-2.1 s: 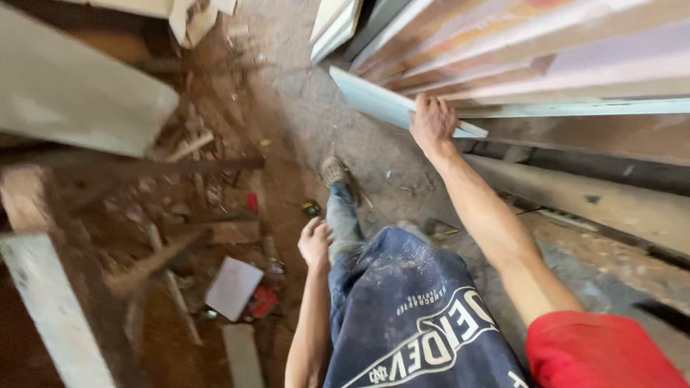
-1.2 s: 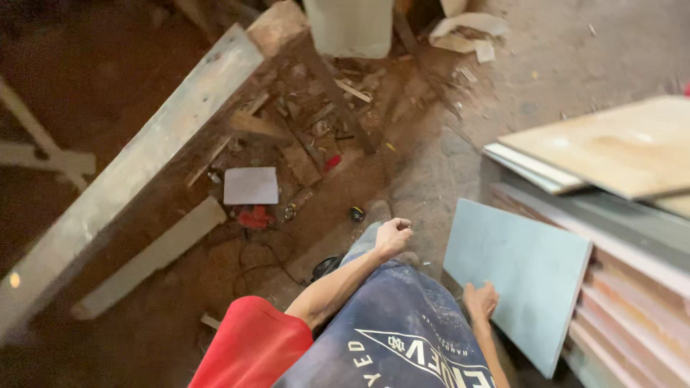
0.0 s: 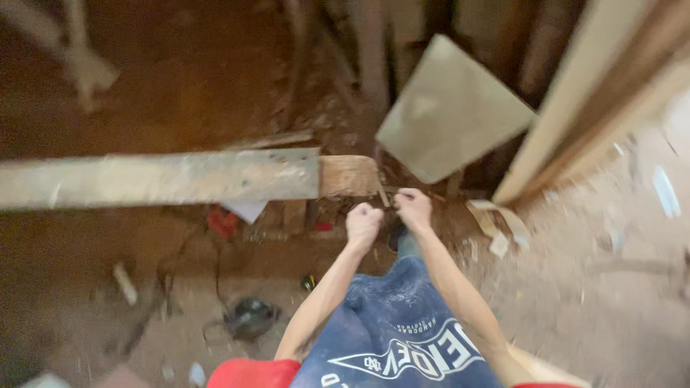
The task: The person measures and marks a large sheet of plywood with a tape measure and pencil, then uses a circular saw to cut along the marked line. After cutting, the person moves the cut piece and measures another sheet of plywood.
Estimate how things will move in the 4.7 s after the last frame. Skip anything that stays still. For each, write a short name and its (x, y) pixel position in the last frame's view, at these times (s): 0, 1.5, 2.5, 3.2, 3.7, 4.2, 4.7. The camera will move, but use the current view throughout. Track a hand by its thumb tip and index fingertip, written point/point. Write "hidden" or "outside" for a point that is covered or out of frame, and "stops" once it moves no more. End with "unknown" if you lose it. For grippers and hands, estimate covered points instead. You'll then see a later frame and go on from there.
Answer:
long dark wooden plank: (372, 59) (372, 59) (372, 59) outside outside outside hidden
left hand: (376, 214)/(375, 220) (255, 309)/(254, 310) (349, 141)/(342, 136) (345, 143)/(341, 142) (355, 121)/(349, 120) (378, 137)/(369, 140) (407, 196)/(402, 196)
right hand: (399, 199)/(399, 193) (241, 274)/(243, 266) (382, 94)/(393, 92) unknown

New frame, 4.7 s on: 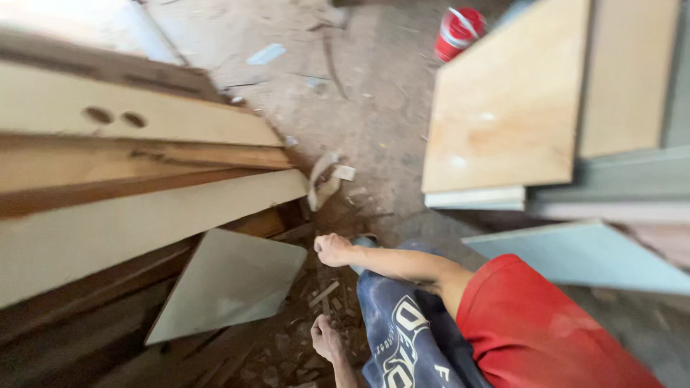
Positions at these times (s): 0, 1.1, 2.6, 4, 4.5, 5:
pale plywood board with orange stain: (507, 108) (507, 108) (492, 80) hidden hidden hidden
left hand: (319, 318)/(321, 318) (364, 237)/(359, 243) (403, 140)/(398, 142) outside outside outside
right hand: (321, 252)/(317, 250) (438, 196)/(437, 202) (510, 157)/(513, 156) outside outside outside

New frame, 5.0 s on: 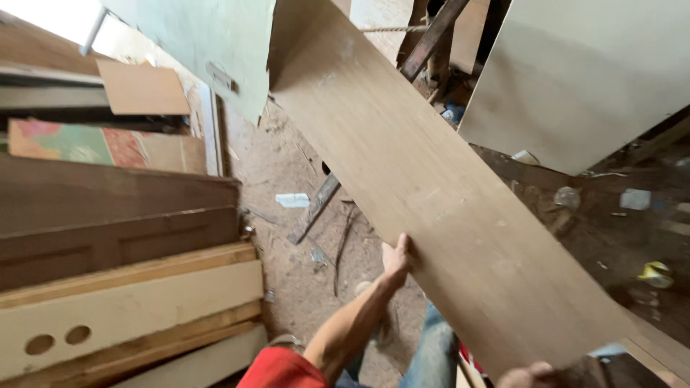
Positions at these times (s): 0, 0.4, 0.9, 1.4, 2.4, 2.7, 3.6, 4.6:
long tan wood-grain board: (437, 199) (402, 201) (391, 104) (362, 107) hidden hidden hidden hidden
left hand: (404, 235)/(392, 235) (404, 277)/(404, 266) (432, 271)/(427, 259) (336, 321)/(334, 317) outside outside outside outside
right hand: (537, 346)/(530, 348) (497, 359)/(490, 358) (496, 200)/(502, 204) (398, 240)/(401, 249) outside outside outside outside

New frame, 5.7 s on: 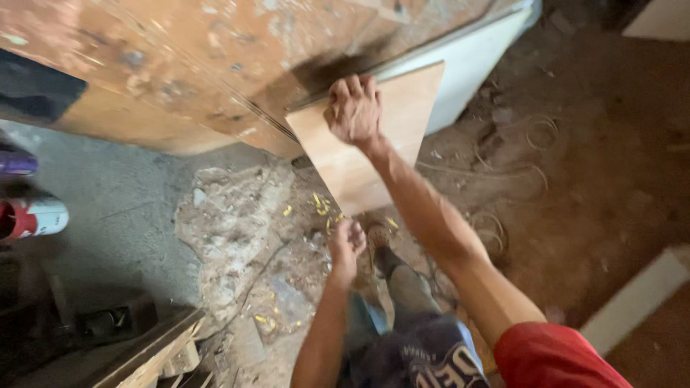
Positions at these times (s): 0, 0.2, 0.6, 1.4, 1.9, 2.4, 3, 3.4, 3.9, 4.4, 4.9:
pinkish-brown plywood sheet with white smears: (367, 145) (408, 200) (453, 303) outside outside outside outside outside outside outside outside
left hand: (347, 218)/(355, 224) (314, 220)/(354, 222) (420, 304)/(424, 300) outside outside outside outside outside outside outside outside
right hand: (334, 105)/(335, 96) (371, 202)/(383, 209) (498, 387)/outside outside outside outside outside outside outside outside outside

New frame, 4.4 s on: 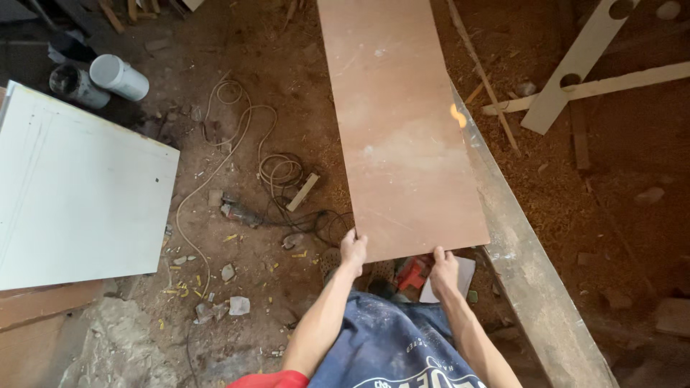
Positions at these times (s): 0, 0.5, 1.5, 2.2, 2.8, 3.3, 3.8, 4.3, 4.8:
pinkish-brown plywood sheet with white smears: (401, 119) (429, 145) (435, 117) (398, 132) (443, 141) (448, 119) (435, 179) stops
left hand: (365, 235)/(364, 226) (361, 177)/(386, 168) (341, 116)/(353, 96) (378, 227)/(372, 226) (402, 218)/(396, 222) (412, 206)/(406, 211) (313, 258)/(315, 265) (252, 301)/(251, 296) (290, 238)/(288, 247)
right hand: (440, 245)/(433, 245) (501, 201)/(505, 197) (507, 125)/(521, 126) (434, 234)/(437, 239) (455, 227)/(455, 222) (425, 261)/(421, 262) (427, 272)/(428, 275) (390, 308)/(392, 306) (366, 333)/(364, 335)

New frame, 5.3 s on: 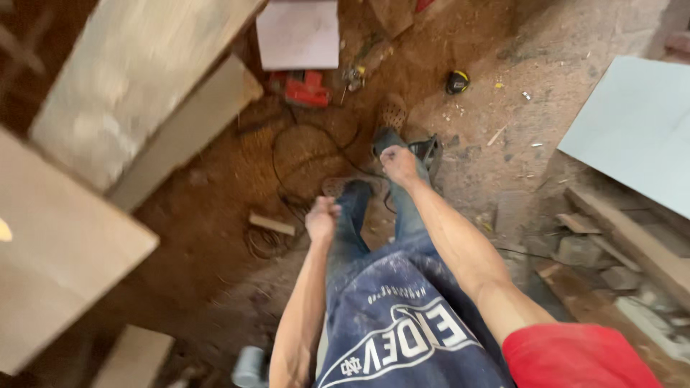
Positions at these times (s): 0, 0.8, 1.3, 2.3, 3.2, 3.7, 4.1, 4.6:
black and yellow tape measure: (457, 82) (457, 82) (412, 71) (445, 83) (354, 149) (344, 158) (351, 133) (203, 99)
black marking pen: hidden hidden hidden (479, 27) (357, 128) (332, 139) (335, 125) (184, 119)
left hand: (320, 195)/(334, 198) (402, 99)/(399, 101) (417, 68)/(406, 65) (445, 70)/(441, 84) (336, 139)/(338, 137) (331, 156)/(336, 162) (288, 177)/(286, 181) (189, 232)/(196, 227)
right hand: (383, 155)/(383, 157) (441, 95)/(467, 82) (409, 79)/(423, 62) (477, 29)/(474, 30) (346, 140)/(350, 139) (328, 156)/(325, 149) (326, 140)/(324, 121) (192, 125)/(197, 106)

